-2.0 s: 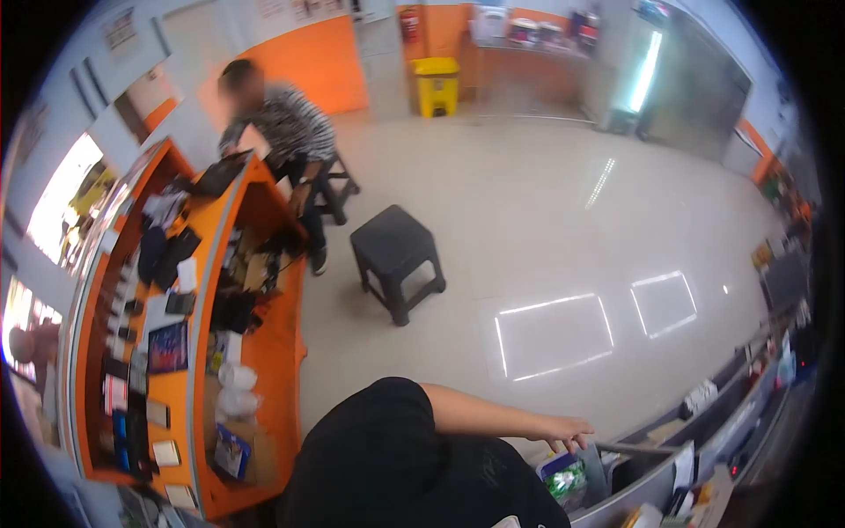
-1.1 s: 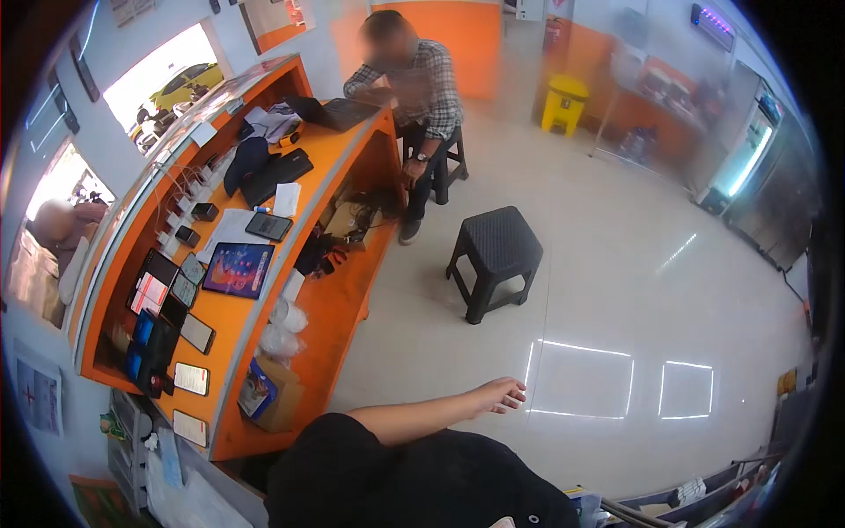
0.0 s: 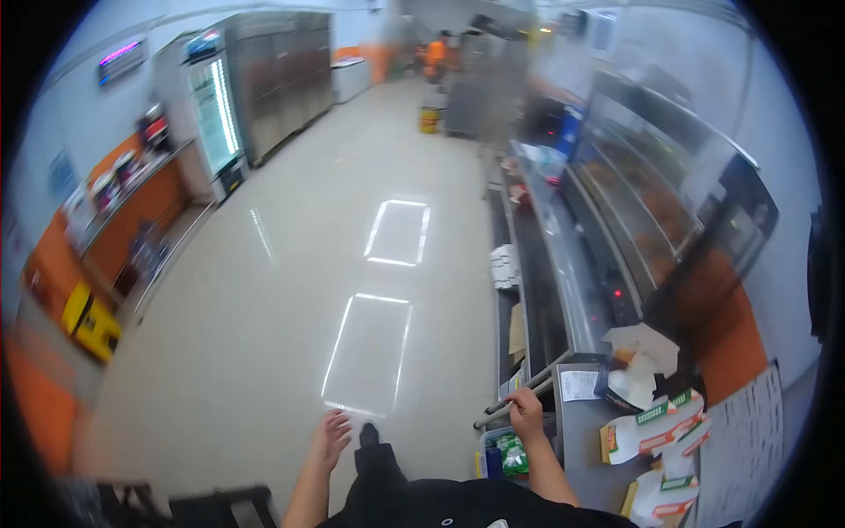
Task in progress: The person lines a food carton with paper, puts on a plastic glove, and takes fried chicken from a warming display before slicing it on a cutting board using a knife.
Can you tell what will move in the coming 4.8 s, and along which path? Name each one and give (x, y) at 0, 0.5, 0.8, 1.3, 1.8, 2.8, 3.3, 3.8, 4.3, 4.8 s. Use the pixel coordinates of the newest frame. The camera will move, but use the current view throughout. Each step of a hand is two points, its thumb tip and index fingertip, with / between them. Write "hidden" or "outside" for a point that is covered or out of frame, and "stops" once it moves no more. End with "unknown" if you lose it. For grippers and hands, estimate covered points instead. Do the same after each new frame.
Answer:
left hand: (332, 416)/(340, 411) (441, 226)/(446, 230) (576, 154)/(583, 157) (667, 96)/(671, 92) (646, 120)/(652, 116) (658, 88)/(663, 82) (671, 94)/(675, 90) (682, 100)/(683, 95) (679, 87)/(682, 89) (663, 81)/(664, 75)
right hand: (517, 402)/(511, 400) (545, 313)/(543, 306) (638, 278)/(638, 271) (639, 225)/(643, 217) (594, 213)/(601, 210) (596, 179)/(600, 178) (604, 155)/(608, 151) (591, 150)/(593, 154) (586, 159)/(590, 164) (629, 97)/(635, 95)

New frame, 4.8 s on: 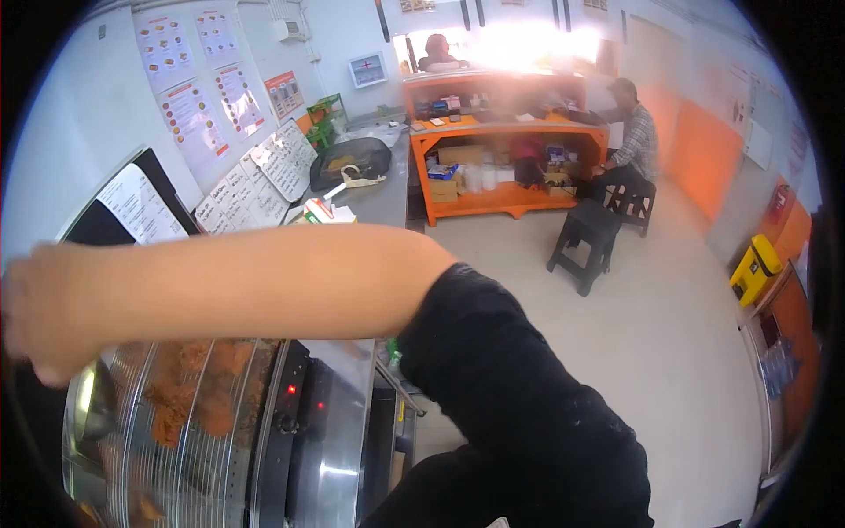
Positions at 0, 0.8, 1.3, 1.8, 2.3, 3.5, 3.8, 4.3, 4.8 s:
clear plastic glove: hidden hidden hidden hidden hidden hidden (32, 196) (183, 479) (234, 480)

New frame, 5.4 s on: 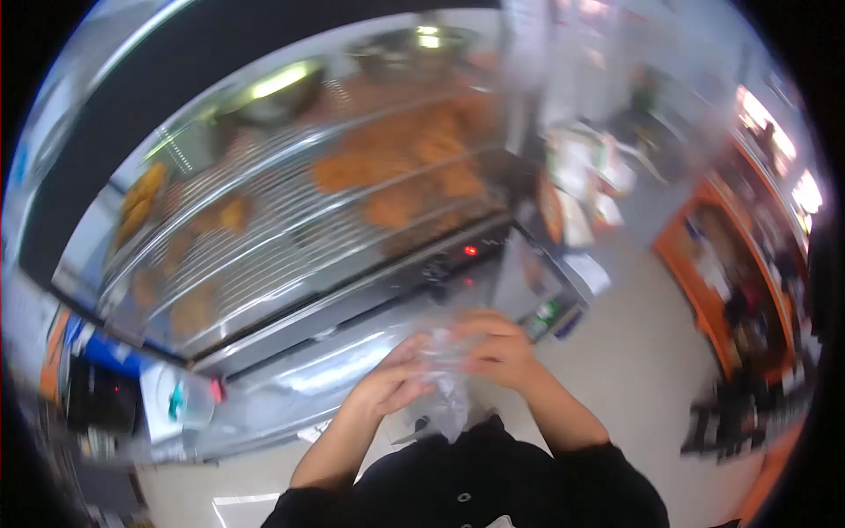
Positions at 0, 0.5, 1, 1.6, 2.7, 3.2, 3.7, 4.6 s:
clear plastic glove: (445, 376) (449, 406) (517, 422) (535, 287) (479, 278) (460, 302) (437, 340) (139, 348)
sliding glass warmer door: (191, 238) (191, 238) (191, 238) (191, 238) (191, 238) (191, 238) (191, 238) (170, 280)
left hand: (427, 359)/(433, 339) (386, 400)/(418, 401) (512, 418)/(544, 392) (527, 289)/(535, 262) (500, 294)/(486, 278) (450, 293)/(438, 260) (429, 300)/(419, 278) (130, 322)/(117, 326)
right hand: (460, 371)/(466, 360) (472, 373)/(481, 361) (471, 365)/(463, 364) (567, 295)/(557, 296) (519, 334)/(524, 327) (493, 370)/(492, 366) (458, 419)/(454, 416) (268, 391)/(268, 388)

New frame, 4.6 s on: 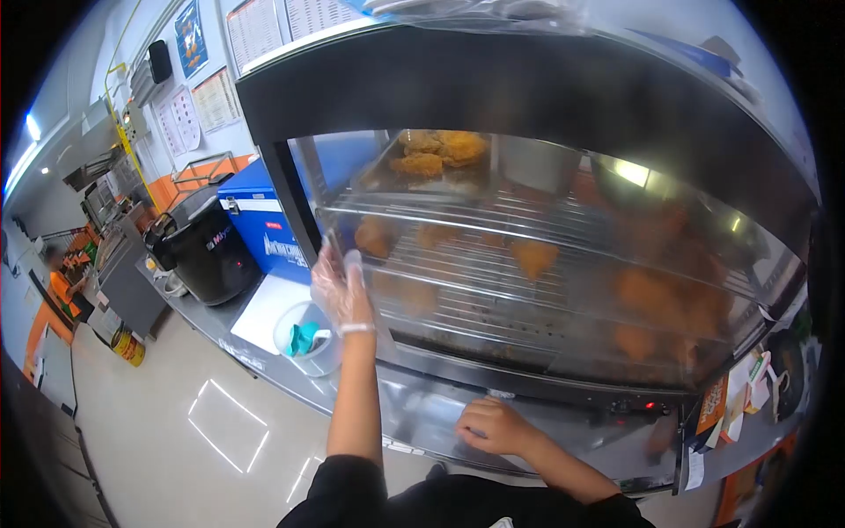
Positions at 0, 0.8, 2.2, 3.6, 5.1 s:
clear plastic glove: (341, 290) (393, 158) hidden (348, 167) (268, 363)
sliding glass warmer door: (429, 257) (531, 251) stops
fried chicken fillet: (417, 164) (427, 156) hidden (394, 169) (271, 325)
left hand: (353, 260)/(327, 247) (420, 141)/(417, 126) (455, 133)/(446, 110) (390, 143)/(386, 110) (267, 331)/(262, 317)
right hand: (462, 432)/(465, 430) (471, 405)/(465, 390) (537, 410)/(530, 399) (525, 418)/(517, 411) (473, 340)/(466, 319)

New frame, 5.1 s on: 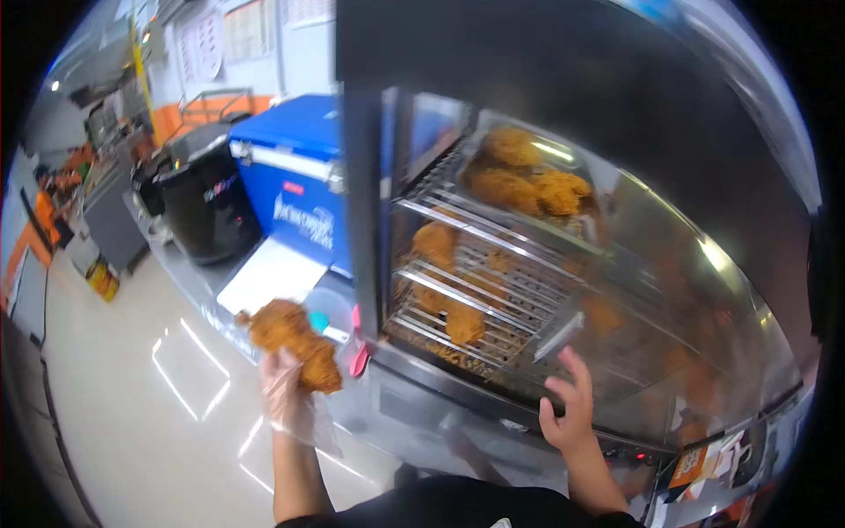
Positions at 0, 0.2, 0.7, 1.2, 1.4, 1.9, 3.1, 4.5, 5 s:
clear plastic glove: (287, 393) (282, 394) (248, 433) (409, 484) (484, 491) outside (736, 469) (733, 402) (740, 398)
sliding glass warmer door: (627, 310) (605, 315) (507, 248) (500, 243) (500, 243) hidden hidden hidden hidden
fried chicken fillet: (293, 343) (274, 337) (233, 369) (417, 442) (570, 494) hidden (756, 456) (752, 421) (752, 421)
left hand: (288, 353)/(279, 326) (283, 350)/(287, 330) (232, 394)/(241, 380) (398, 399)/(403, 371) (521, 465)/(525, 435) outside (745, 460)/(740, 457) (740, 400)/(736, 391) (747, 394)/(744, 385)
right hand: (543, 400)/(548, 381) (511, 394)/(528, 363) (498, 355)/(496, 329) (530, 453)/(530, 447) (605, 520)/(609, 517) unknown

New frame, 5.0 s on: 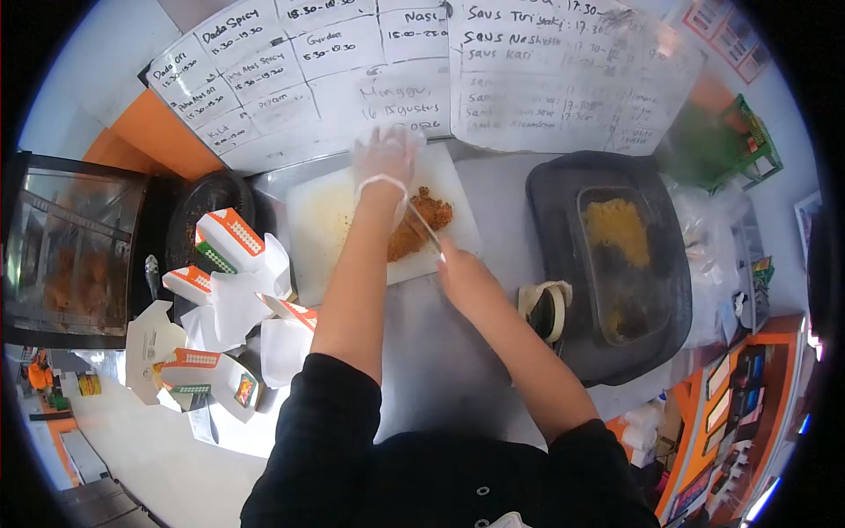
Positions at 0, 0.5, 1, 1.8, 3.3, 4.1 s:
clear plastic glove: (385, 161) (407, 165) (398, 159) (389, 168) (373, 178) (369, 175)
white-handled kitchen knife: (426, 228) (445, 215) (440, 219) (425, 220) (414, 249) (410, 248)
left hand: (416, 138)/(403, 121) (432, 150)/(424, 141) (430, 143)/(421, 133) (416, 161)/(410, 153) (401, 158)/(387, 169) (398, 153)/(384, 154)
right hand: (440, 263)/(446, 250) (457, 249)/(464, 240) (448, 256)/(455, 244) (443, 257)/(440, 242) (424, 281)/(431, 269) (425, 278)/(429, 265)

